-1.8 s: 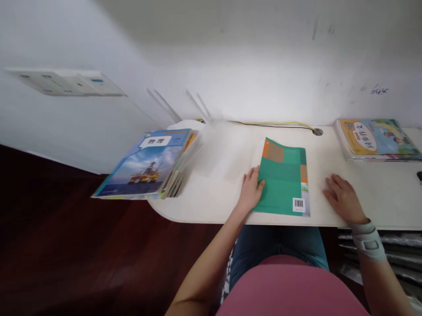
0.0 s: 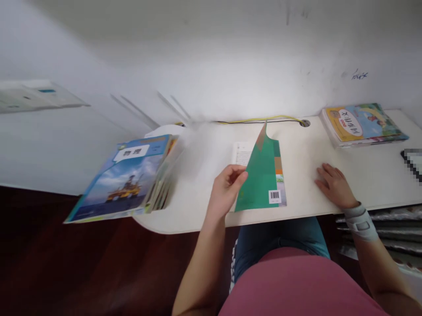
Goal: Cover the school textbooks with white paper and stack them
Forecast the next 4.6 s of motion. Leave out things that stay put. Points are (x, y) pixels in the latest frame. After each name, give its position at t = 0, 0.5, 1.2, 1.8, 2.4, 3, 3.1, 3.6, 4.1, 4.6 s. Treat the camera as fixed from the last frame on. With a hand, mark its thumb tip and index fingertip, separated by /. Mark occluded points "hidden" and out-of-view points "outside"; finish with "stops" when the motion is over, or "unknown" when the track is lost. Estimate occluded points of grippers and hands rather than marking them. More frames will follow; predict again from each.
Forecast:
green illustrated textbook: (261, 174) (269, 173) (268, 172) (273, 173) stops
left hand: (246, 175)/(248, 169) (298, 189)/(302, 175) (301, 188)/(308, 182) (302, 194)/(310, 188) (310, 167)/(304, 147) (309, 169)/(305, 149) (308, 169)/(305, 149) (309, 168)/(305, 146) (305, 169)/(306, 147) (302, 168)/(305, 148)
right hand: (318, 181)/(317, 170) (319, 179)/(316, 170) (323, 177)/(317, 165) (319, 181)/(320, 169) (315, 183)/(317, 171) (319, 182)/(316, 172) (320, 180)/(317, 170) (303, 156)/(305, 145) stops

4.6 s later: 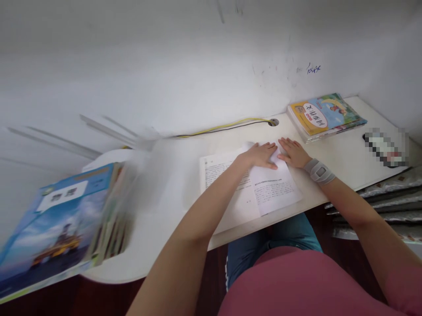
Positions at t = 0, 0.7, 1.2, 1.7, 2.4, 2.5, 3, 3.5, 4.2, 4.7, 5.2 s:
green illustrated textbook: (251, 182) (250, 181) (250, 182) (251, 180) (252, 179) (252, 179) (256, 176) (255, 176) (256, 176) (258, 175) (257, 179)
left hand: (278, 170)/(278, 148) (291, 176)/(280, 154) (291, 175)/(278, 154) (293, 174)/(280, 152) (280, 184)/(270, 164) (278, 187)/(268, 167) (286, 191)/(276, 168) (289, 181)/(275, 161) (287, 183)/(273, 163) (282, 179)/(270, 161) (226, 190)/(211, 178)
right hand: (277, 155)/(279, 141) (301, 166)/(295, 150) (291, 188)/(291, 168) (295, 191)/(298, 168) (301, 191)/(304, 170) (302, 191)/(305, 172) (301, 192)/(303, 172) (302, 191)/(304, 171) (302, 192)/(300, 175) (303, 191)/(300, 175) (288, 196)/(287, 178)

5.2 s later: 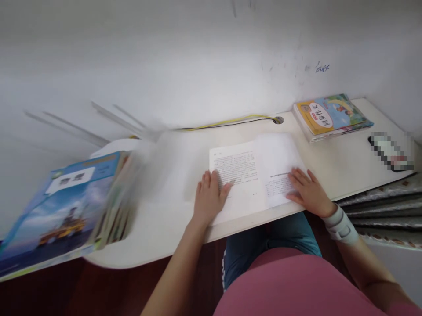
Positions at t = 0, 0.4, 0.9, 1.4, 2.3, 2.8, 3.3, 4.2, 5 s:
green illustrated textbook: (258, 176) (253, 177) (254, 174) (253, 177) (257, 173) (261, 174) (261, 175) (264, 172) (289, 166)
left hand: (227, 185)/(213, 173) (221, 189)/(207, 176) (221, 188)/(209, 178) (219, 189)/(211, 178) (221, 190)/(215, 179) (221, 182)/(218, 178) unknown
right hand: (289, 195)/(289, 177) (279, 193)/(284, 175) (282, 191)/(288, 173) (263, 200)/(270, 175) (266, 193)/(274, 172) (268, 191)/(274, 171) (269, 190)/(272, 172) (273, 189)/(274, 172) unknown

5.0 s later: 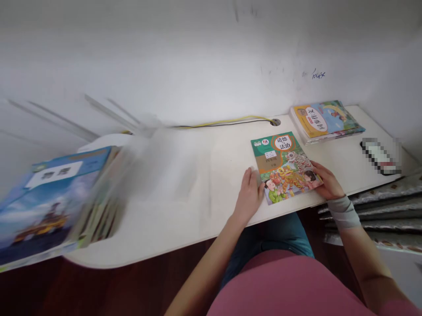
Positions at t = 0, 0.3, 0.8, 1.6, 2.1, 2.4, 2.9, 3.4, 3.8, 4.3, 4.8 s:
green illustrated textbook: (285, 167) (283, 167) (282, 165) (271, 169) (269, 171) (265, 171) (269, 170) (270, 170) (274, 172) stops
clear plastic book cover: (254, 176) (254, 176) (254, 176) (254, 176) (254, 176) (254, 176) (212, 185) (216, 183) (218, 183) stops
left hand: (263, 183)/(258, 171) (266, 187)/(261, 175) (267, 188)/(261, 176) (224, 193)/(221, 179) (238, 198)/(225, 180) (240, 198)/(229, 182) (222, 194)/(224, 188) (242, 204)/(240, 194) (242, 202)/(235, 184) (243, 202)/(239, 188) (244, 202)/(239, 189)

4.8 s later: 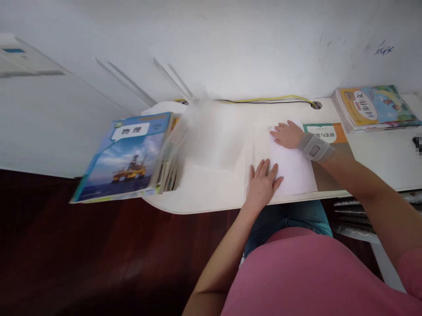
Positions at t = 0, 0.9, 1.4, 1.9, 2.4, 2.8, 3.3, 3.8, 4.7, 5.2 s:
left hand: (281, 178)/(276, 165) (280, 179)/(276, 167) (277, 178)/(275, 167) (278, 177)/(274, 164) (277, 178)/(276, 164) (273, 178)/(275, 168) (274, 175)/(271, 160) (263, 177)/(258, 160) (266, 178)/(254, 161) (255, 177)/(250, 161)
right hand: (275, 139)/(272, 134) (280, 120)/(271, 121) (282, 134)/(280, 127) (272, 122)/(272, 120) (275, 127)/(271, 126) (280, 122)/(278, 117) (295, 174)/(292, 150) (293, 170)/(290, 151) (293, 171)/(290, 152) (289, 153)/(288, 135)

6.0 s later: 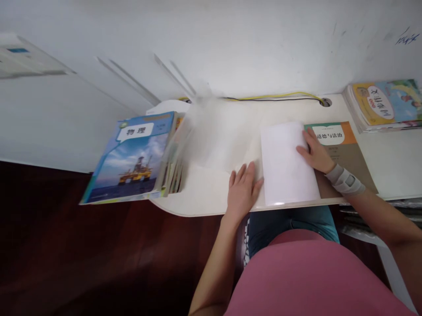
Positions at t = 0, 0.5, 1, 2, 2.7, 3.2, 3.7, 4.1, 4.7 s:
green illustrated textbook: (312, 160) (309, 160) (309, 160) (303, 168) (306, 169) (306, 173) (301, 162) (298, 161) (302, 161)
clear plastic book cover: (260, 163) (256, 164) (258, 164) (268, 210) (291, 223) (287, 230) (303, 157) (302, 156) (301, 150)
left hand: (261, 181)/(254, 163) (255, 182)/(248, 163) (252, 180)/(247, 163) (252, 188)/(249, 188) (269, 166)/(275, 153) (255, 183)/(264, 184) unknown
right hand: (296, 149)/(299, 130) (292, 169)/(300, 143) (295, 175)/(299, 144) (300, 207)/(301, 181) (339, 197)/(331, 179) (331, 210)/(319, 202) (344, 153)/(351, 139) (316, 164)/(311, 153) (330, 128)/(330, 130)

